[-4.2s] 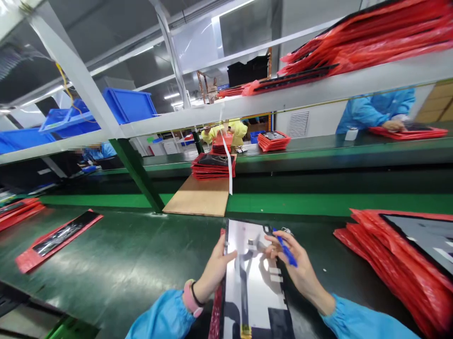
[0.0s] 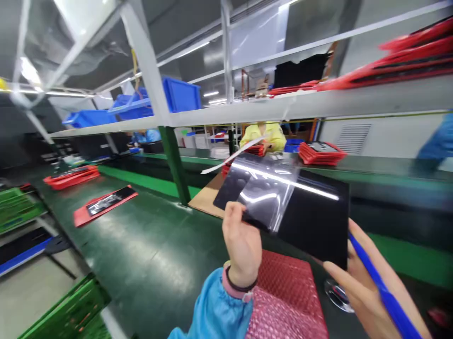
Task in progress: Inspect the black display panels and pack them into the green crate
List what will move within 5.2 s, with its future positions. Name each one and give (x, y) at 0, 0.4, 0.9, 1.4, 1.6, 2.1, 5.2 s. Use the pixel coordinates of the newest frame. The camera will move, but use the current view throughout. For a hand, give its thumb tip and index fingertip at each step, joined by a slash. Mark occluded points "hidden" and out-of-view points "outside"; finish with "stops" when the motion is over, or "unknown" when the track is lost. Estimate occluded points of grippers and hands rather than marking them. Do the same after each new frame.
black display panel: (287, 207) (294, 209) (298, 236) (291, 252) (309, 271) (309, 280) outside
blue pen: (382, 287) outside outside outside outside outside hidden
left hand: (237, 204)/(242, 212) (232, 205)/(236, 209) (231, 199)/(232, 203) (232, 201)/(230, 211) (242, 206)/(244, 219) (250, 212)/(261, 232) outside/(284, 284)
right hand: (325, 257)/(347, 217) (351, 280)/(360, 229) (388, 282)/(380, 270) unknown

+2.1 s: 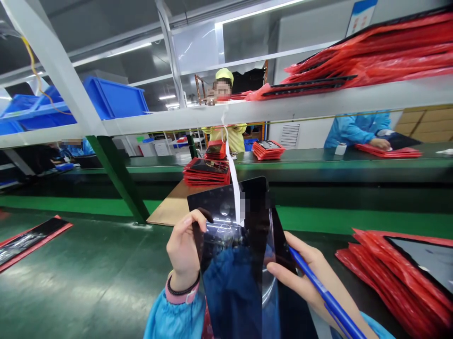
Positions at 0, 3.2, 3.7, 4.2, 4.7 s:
black display panel: (244, 264) outside outside outside (239, 332)
blue pen: (326, 294) outside outside (321, 283) (311, 261)
left hand: (192, 217)/(204, 233) outside/(232, 274) (231, 327)/(231, 278) (219, 303)/(208, 269) (221, 279)/(216, 252)
right hand: (266, 262)/(262, 242) (352, 334)/(354, 318) (330, 333)/(344, 306) (296, 260)/(300, 253) (289, 246)/(286, 240)

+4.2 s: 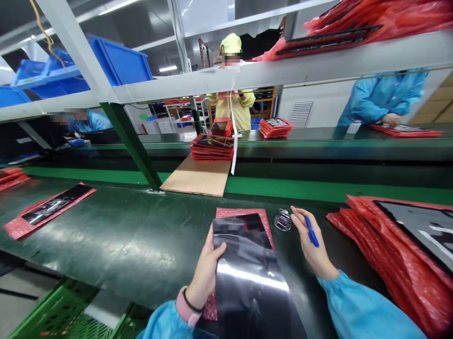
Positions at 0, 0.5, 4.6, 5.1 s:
black display panel: (251, 282) (242, 263) (162, 228) (162, 228)
black display panel: (421, 231) (421, 231) (252, 251) (258, 244)
blue pen: (311, 231) (304, 219) (296, 251) (304, 252)
stack of red bubble wrap sleeves with panels: (400, 259) (400, 259) (255, 267) (259, 253)
left hand: (226, 241)/(217, 221) (227, 229)/(223, 211) unknown
right hand: (292, 215)/(296, 211) (287, 207)/(285, 203) (278, 246)/(279, 244) (282, 251)/(282, 240)

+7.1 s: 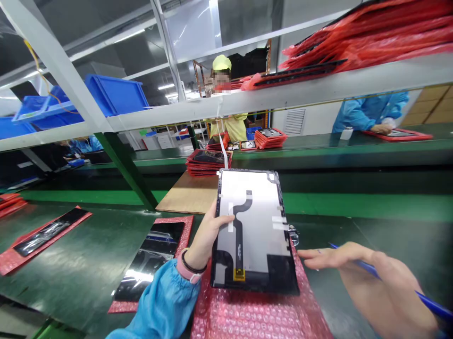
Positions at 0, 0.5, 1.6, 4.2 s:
black display panel: (253, 229) (243, 207) (238, 199) (241, 191)
blue pen: (389, 281) (321, 234) (333, 216) (293, 227)
left hand: (236, 215)/(231, 196) (225, 193)/(217, 178) (219, 194)/(208, 178) (189, 190)/(191, 185)
right hand: (361, 249)/(323, 260) (287, 214)/(279, 223) (300, 199)/(298, 198) (266, 227)/(264, 191)

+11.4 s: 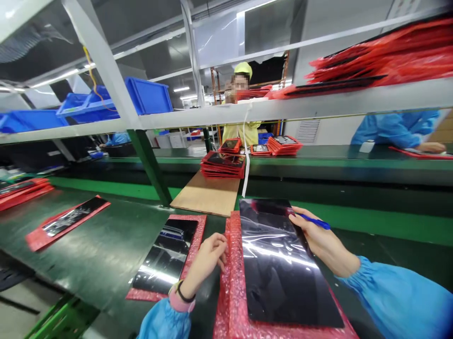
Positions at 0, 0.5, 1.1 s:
black display panel: (283, 262) (268, 258) (262, 253)
blue pen: (314, 221) (312, 233) (320, 238)
left hand: (231, 241)/(227, 242) (237, 243)/(230, 246) (246, 232)/(247, 229)
right hand: (290, 213)/(291, 207) (300, 220)/(302, 207) (306, 228)/(302, 227)

